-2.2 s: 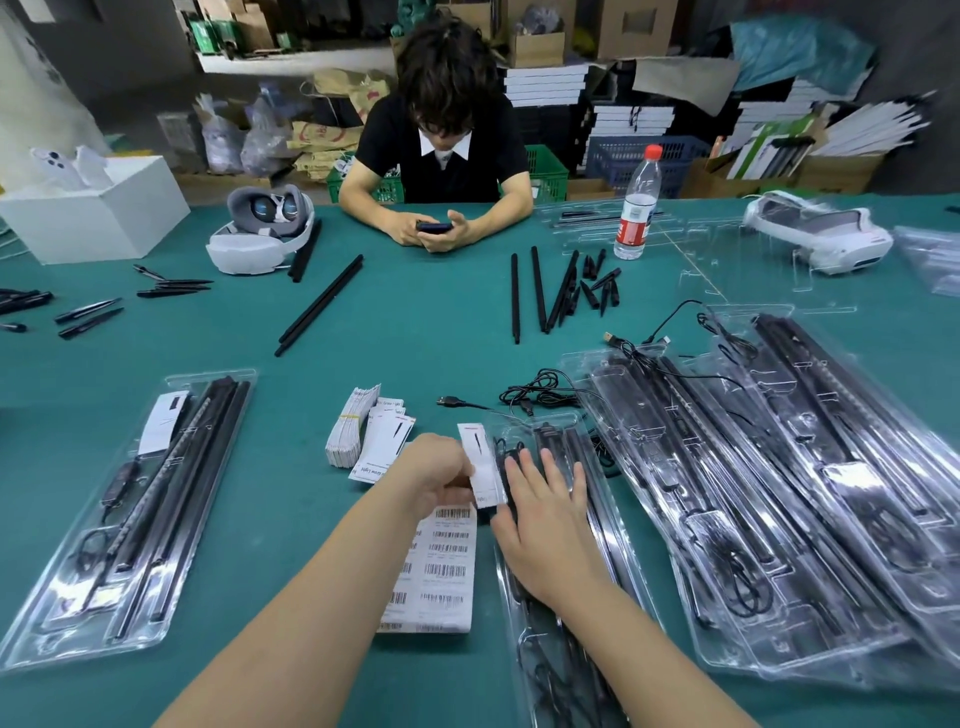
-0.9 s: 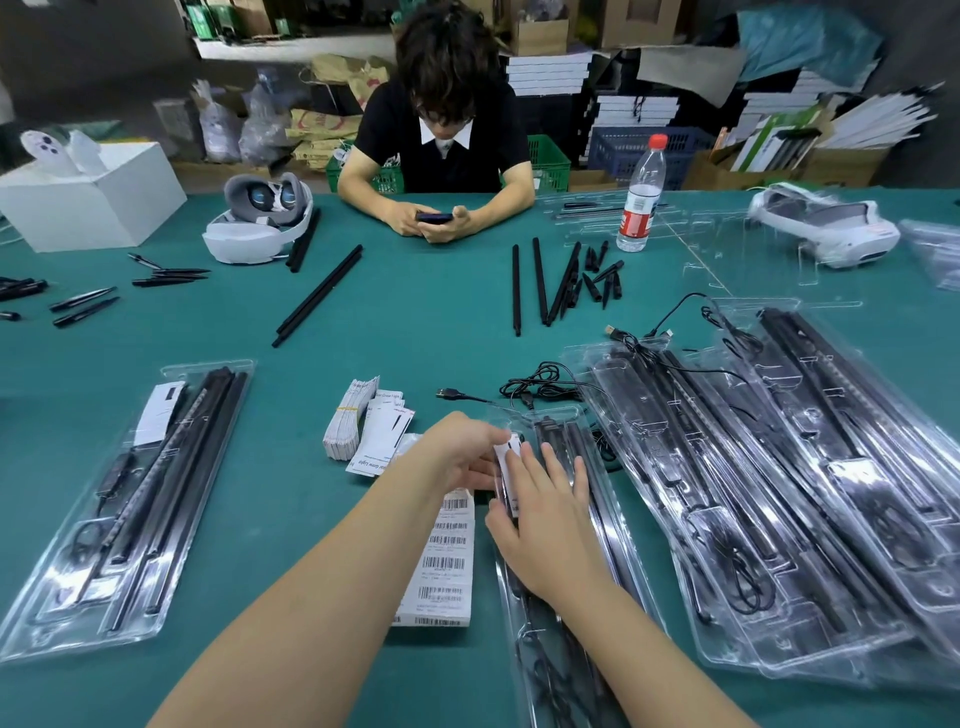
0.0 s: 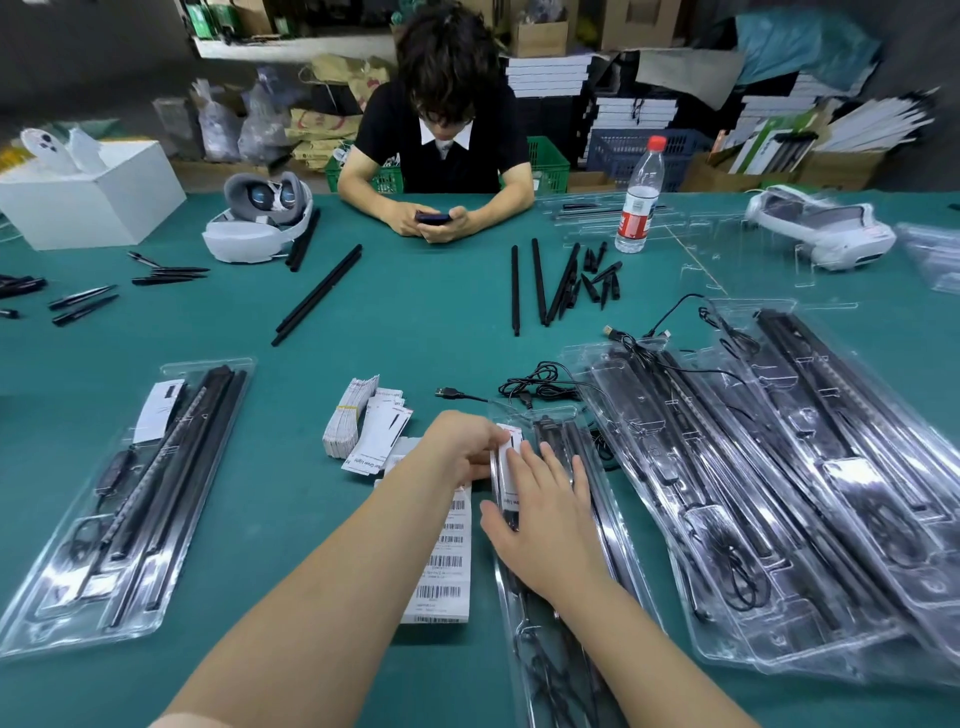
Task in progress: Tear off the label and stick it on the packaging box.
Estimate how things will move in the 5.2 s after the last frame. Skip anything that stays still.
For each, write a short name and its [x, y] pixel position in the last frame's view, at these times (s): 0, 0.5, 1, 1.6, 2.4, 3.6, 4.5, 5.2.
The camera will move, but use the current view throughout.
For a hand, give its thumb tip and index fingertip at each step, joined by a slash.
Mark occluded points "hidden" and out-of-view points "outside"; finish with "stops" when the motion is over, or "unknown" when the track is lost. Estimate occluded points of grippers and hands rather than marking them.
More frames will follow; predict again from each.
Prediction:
white product label card: [509, 467] [506, 467] [504, 466] [503, 455] [501, 428] hidden [528, 423] [526, 423]
clear blister pack with black rods: [573, 579] [573, 579] [573, 579] [569, 574] [570, 555] [556, 564] [537, 515] [533, 513]
left hand: [504, 441]/[503, 442] [487, 432]/[478, 431] [494, 425]/[482, 412] [486, 417]/[476, 425] [511, 403]/[500, 411] [466, 356]/[483, 357] [474, 350]/[489, 332] [467, 351]/[484, 335]
right hand: [487, 498]/[509, 445] [478, 510]/[504, 450] [476, 510]/[502, 452] [479, 497]/[511, 440] [476, 482]/[505, 420] [481, 466]/[484, 404] [475, 332]/[477, 348] [470, 342]/[475, 346]

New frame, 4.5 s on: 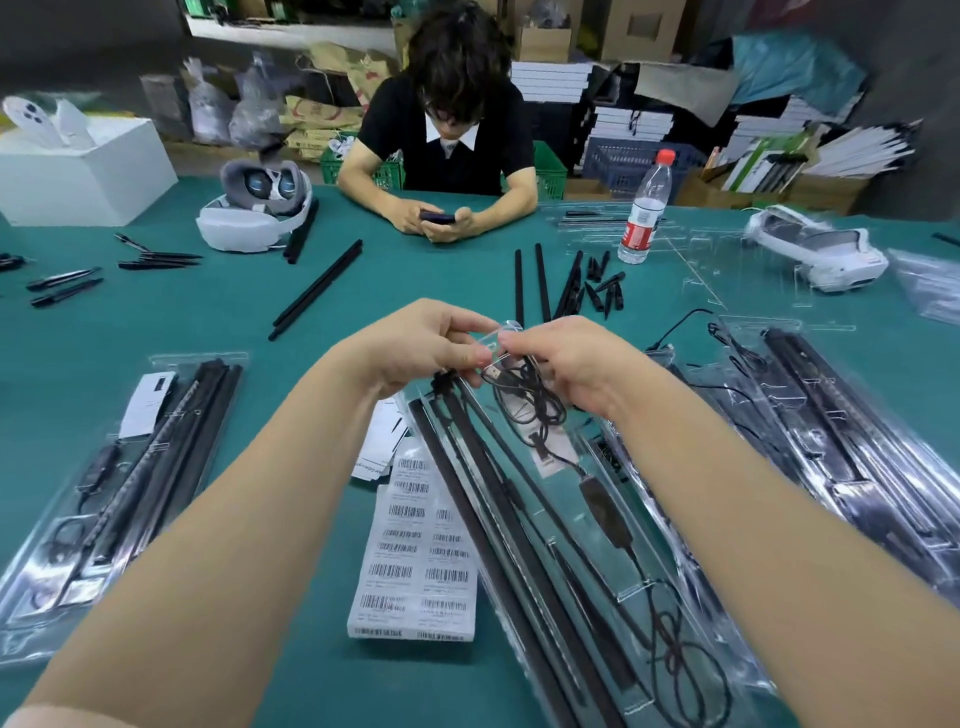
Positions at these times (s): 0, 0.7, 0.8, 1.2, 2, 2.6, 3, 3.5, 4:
white product label card: [543, 435] [541, 435] [544, 435] [541, 435] [547, 436] [550, 439] [559, 447] [551, 419] [558, 436]
clear blister pack with black rods: [558, 533] [554, 531] [556, 532] [553, 530] [542, 528] [529, 532] [537, 536] [544, 520] [567, 545]
left hand: [491, 358]/[506, 340] [483, 358]/[502, 343] [485, 358]/[503, 343] [474, 359]/[485, 363] [488, 349]/[502, 351] [530, 347]/[533, 343] [539, 351]/[544, 347] [520, 328]/[523, 325] [402, 453]/[393, 452]
right hand: [493, 340]/[494, 355] [487, 350]/[491, 354] [491, 350]/[490, 352] [492, 345]/[480, 349] [512, 349]/[498, 352] [533, 354]/[518, 349] [545, 356]/[532, 356] [536, 411]/[536, 416] [567, 437]/[583, 417]

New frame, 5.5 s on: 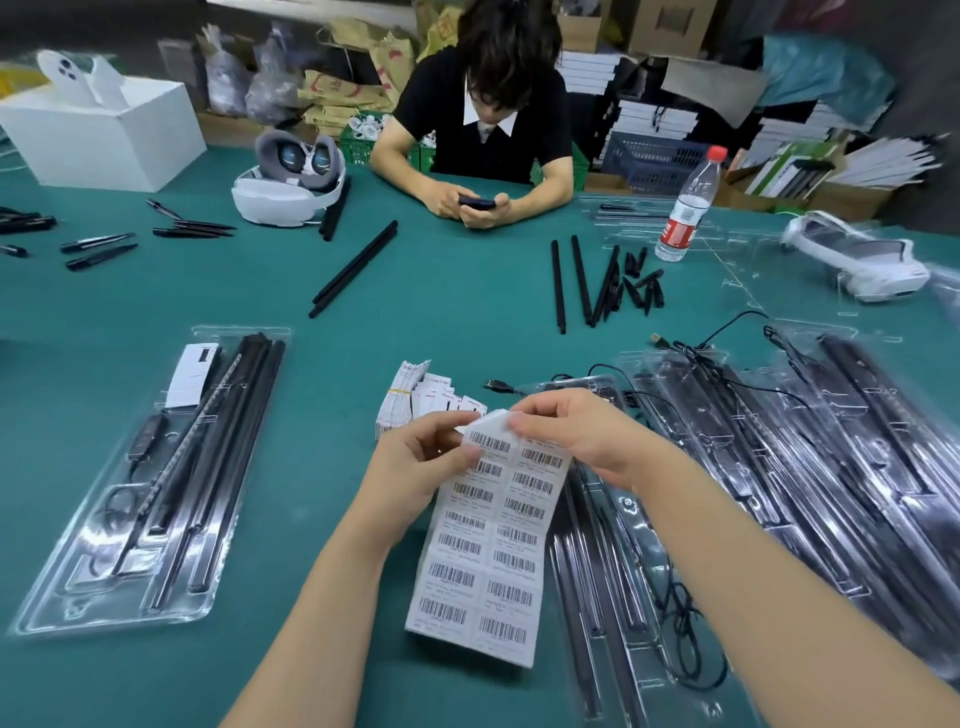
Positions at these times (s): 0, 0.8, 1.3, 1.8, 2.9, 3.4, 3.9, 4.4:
sheet of barcode stickers: [492, 537] [479, 544] [481, 555] [491, 558] stops
small barcode sticker: [489, 443] [481, 448] [483, 443] [475, 451] [508, 436] [561, 500] [617, 502] [640, 551]
left hand: [479, 452]/[481, 414] [474, 450]/[472, 451] [446, 442]/[476, 442] [442, 431]/[468, 449] [388, 417]/[390, 426] [569, 465]/[569, 476] [601, 491]/[590, 489] [648, 555]/[627, 536]
right hand: [503, 420]/[498, 429] [484, 422]/[479, 409] [466, 441]/[462, 421] [461, 448]/[453, 439] [505, 449]/[515, 418] [560, 484]/[572, 435] [628, 505]/[635, 461] [641, 522]/[638, 467]

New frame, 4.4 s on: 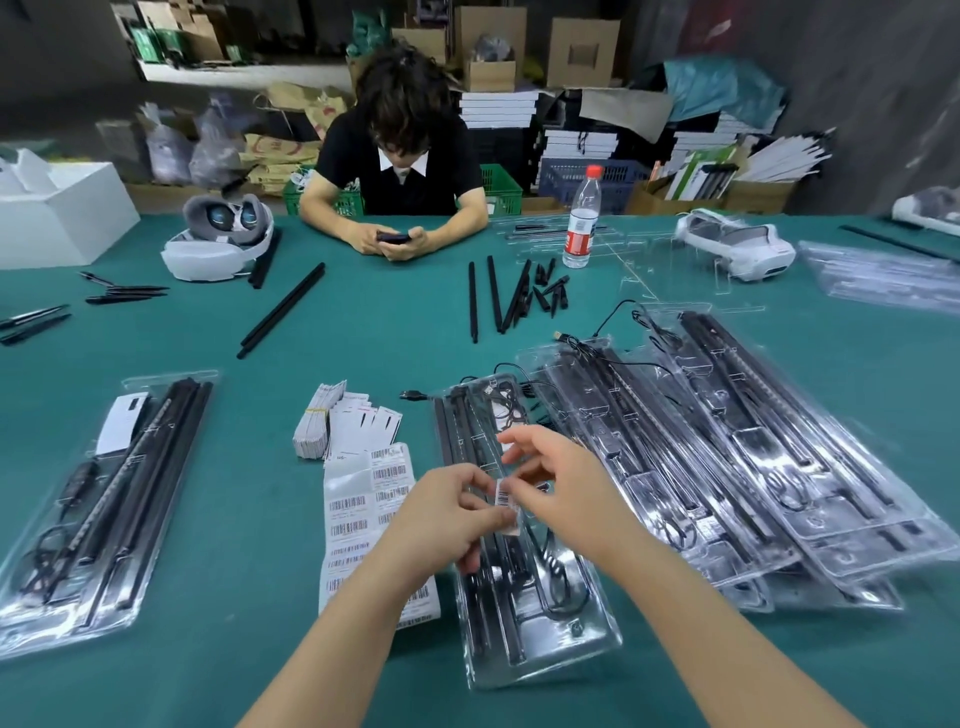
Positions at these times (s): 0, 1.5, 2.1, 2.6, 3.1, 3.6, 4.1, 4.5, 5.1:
white product label card: [507, 410] [489, 408] [484, 402] [484, 402] [484, 402] [484, 402] [478, 394] [343, 382] [146, 366]
clear blister pack with black rods: [513, 515] [489, 501] [479, 485] [479, 485] [479, 485] [479, 485] [476, 484] [418, 469] [144, 463]
small barcode sticker: [507, 506] [510, 501] [514, 528] [516, 532] [515, 534] [515, 536] [508, 525] hidden hidden
left hand: [515, 508]/[499, 496] [518, 501]/[512, 503] [525, 531]/[512, 525] [525, 535]/[512, 525] [531, 553]/[526, 480] [529, 506]/[521, 482] [521, 481]/[487, 435] [417, 432]/[413, 435] [72, 459]/[85, 455]
right hand: [505, 481]/[497, 435] [538, 542]/[546, 504] [528, 532]/[530, 500] [519, 554]/[530, 499] [515, 562]/[529, 497] [528, 569]/[525, 498] [524, 526]/[522, 500] [453, 497]/[429, 483] [519, 516]/[524, 496]

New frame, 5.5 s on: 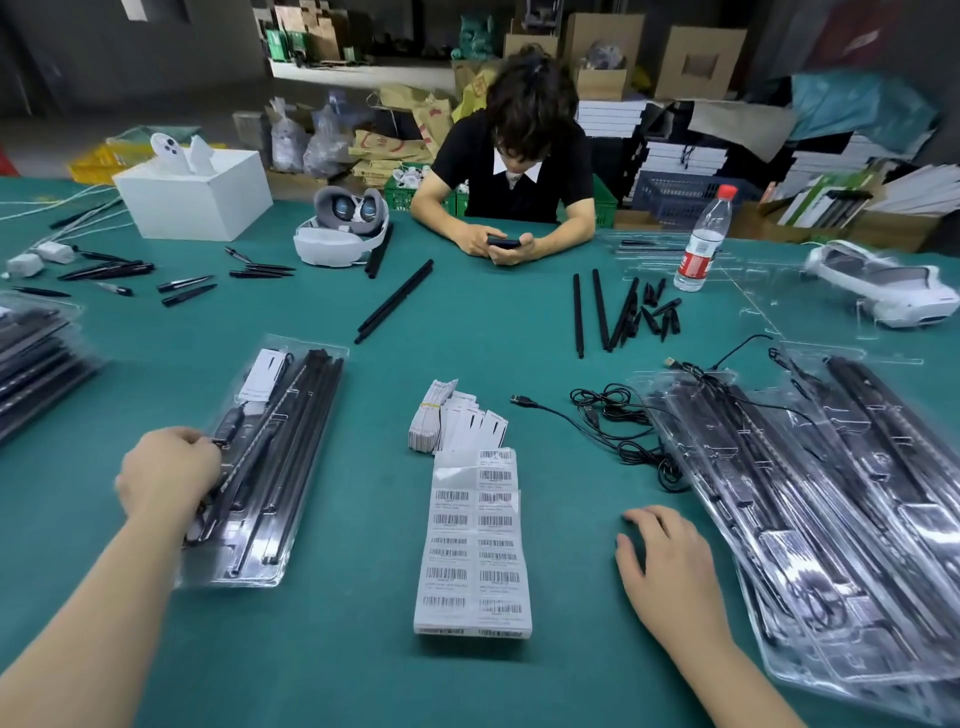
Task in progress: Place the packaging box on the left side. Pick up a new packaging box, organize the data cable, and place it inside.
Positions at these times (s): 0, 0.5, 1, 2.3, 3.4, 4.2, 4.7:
white product label card: [262, 375] [261, 377] [253, 382] [243, 379] stops
clear blister pack with black rods: [262, 458] [250, 458] [232, 461] stops
clear blister pack with black rods: [770, 504] [770, 504] [770, 504] [716, 449] [735, 423] [738, 439] [622, 581]
coiled black USB cable: [607, 405] [607, 405] [607, 405] [588, 382] [637, 325] [608, 203] [485, 397]
left hand: [199, 454]/[213, 447] [267, 412]/[249, 387] [299, 456]/[306, 401] [591, 417]/[536, 395] [651, 415]/[647, 418] [590, 292]/[591, 296] [469, 372]/[481, 379]
right hand: [626, 548]/[631, 528] [627, 546]/[632, 526] [626, 545]/[630, 524] [716, 460]/[697, 393] [753, 427]/[749, 351] [735, 431]/[740, 345] [556, 577]/[567, 492]

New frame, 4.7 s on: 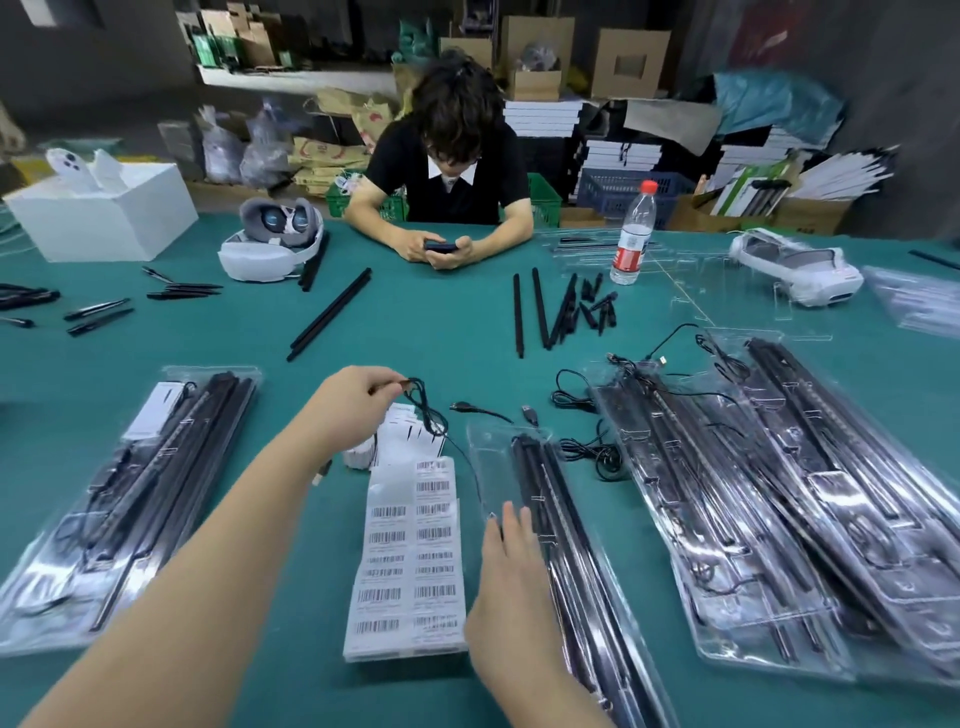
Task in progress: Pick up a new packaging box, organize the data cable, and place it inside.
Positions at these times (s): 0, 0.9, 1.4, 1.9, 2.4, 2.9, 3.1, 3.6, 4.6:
clear blister pack with black rods: [567, 578] [535, 567] stops
coiled black USB cable: [425, 405] [498, 427] [496, 439] [496, 448] [492, 448] [475, 461] [472, 460] [462, 457] [442, 438]
left hand: [395, 384]/[410, 390] [437, 387]/[439, 385] [453, 444]/[482, 428] [457, 455]/[484, 438] [411, 439]/[416, 429] [439, 442]/[439, 426] [453, 453]/[460, 440] [445, 447]/[459, 434] [416, 441]/[443, 425]
right hand: [494, 584]/[501, 497] [495, 404]/[485, 421] [489, 429]/[477, 433] [483, 439]/[476, 438] [480, 441]/[475, 443] [460, 455]/[452, 450] [463, 457]/[455, 449] [452, 454]/[442, 454] [462, 430]/[448, 415]

